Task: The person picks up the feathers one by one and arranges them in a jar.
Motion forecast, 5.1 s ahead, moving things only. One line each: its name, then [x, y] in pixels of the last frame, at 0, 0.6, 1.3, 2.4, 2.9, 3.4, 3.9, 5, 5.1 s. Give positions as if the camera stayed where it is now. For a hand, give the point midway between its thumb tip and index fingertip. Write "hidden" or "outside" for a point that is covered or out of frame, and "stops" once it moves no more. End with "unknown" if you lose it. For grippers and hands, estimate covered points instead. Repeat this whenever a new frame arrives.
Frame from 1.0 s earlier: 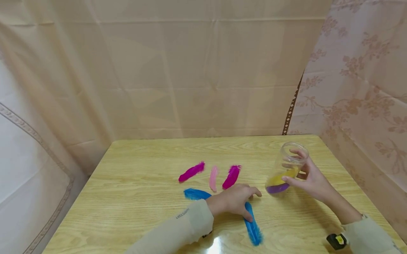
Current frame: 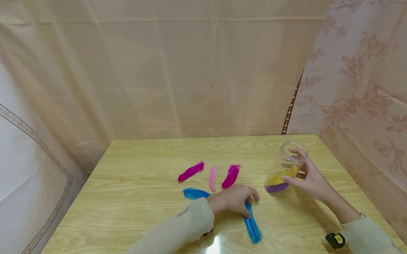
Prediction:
blue feather: [252, 225] [250, 225] [251, 224] [261, 217] [264, 206] [268, 202] [270, 197] [273, 182] [273, 181]
left hand: [255, 209] [253, 206] [253, 205] [257, 197] [255, 197] [257, 197] [259, 195] [261, 182] [261, 181]

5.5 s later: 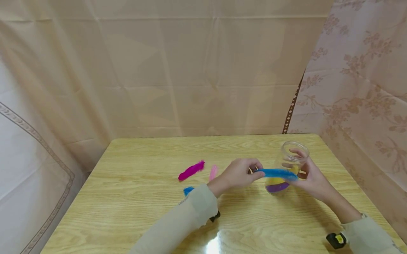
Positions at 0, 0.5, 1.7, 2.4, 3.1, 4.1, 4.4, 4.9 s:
blue feather: [276, 173] [276, 160] [279, 145] [281, 139] [285, 139] [289, 157] [288, 158] [277, 178]
left hand: [264, 174] [264, 161] [270, 139] [270, 137] [278, 138] [296, 148] [296, 150] [298, 151]

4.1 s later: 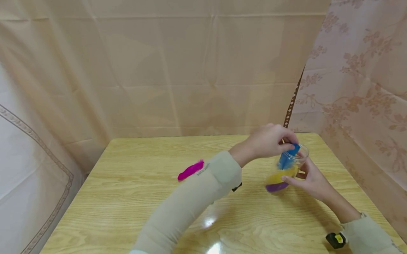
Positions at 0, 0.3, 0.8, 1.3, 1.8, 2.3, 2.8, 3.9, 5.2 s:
blue feather: [288, 157] [287, 158] [276, 177] stops
left hand: [296, 148] [296, 149] [298, 151] [297, 151] [296, 149] [280, 144] [260, 151] [237, 168] [235, 171]

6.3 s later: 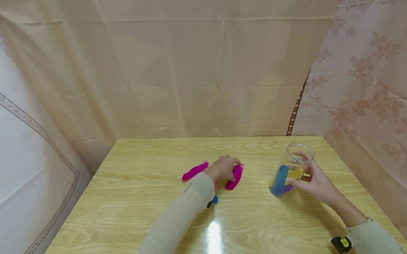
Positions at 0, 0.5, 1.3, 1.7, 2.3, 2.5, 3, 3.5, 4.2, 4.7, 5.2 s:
magenta feather: [236, 177] [236, 177] [236, 177] [235, 178] [236, 178] [237, 176] [238, 175] [236, 172] [245, 169] [248, 168] [250, 167]
left hand: [239, 172] [239, 172] [239, 172] [239, 168] [241, 165] [242, 163] [244, 162] [244, 158] [251, 154] [254, 154] [257, 154]

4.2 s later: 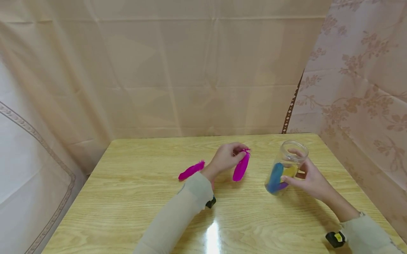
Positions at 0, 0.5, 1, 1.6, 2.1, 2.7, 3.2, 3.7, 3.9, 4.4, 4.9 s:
magenta feather: [242, 167] [244, 166] [246, 165] [247, 161] [250, 160] [250, 157] [256, 156] [258, 157] [260, 157] [265, 155] [269, 152]
left hand: [248, 152] [250, 152] [254, 152] [254, 149] [256, 148] [256, 147] [261, 146] [263, 146] [264, 146] [270, 143] [276, 139]

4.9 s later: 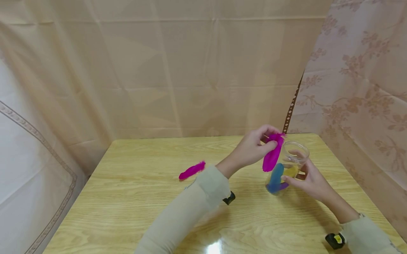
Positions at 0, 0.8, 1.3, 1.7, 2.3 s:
magenta feather: [273, 153] [283, 150] [290, 146] [291, 144] [297, 136]
left hand: [280, 140] [291, 134] [298, 129] [300, 126] [303, 119]

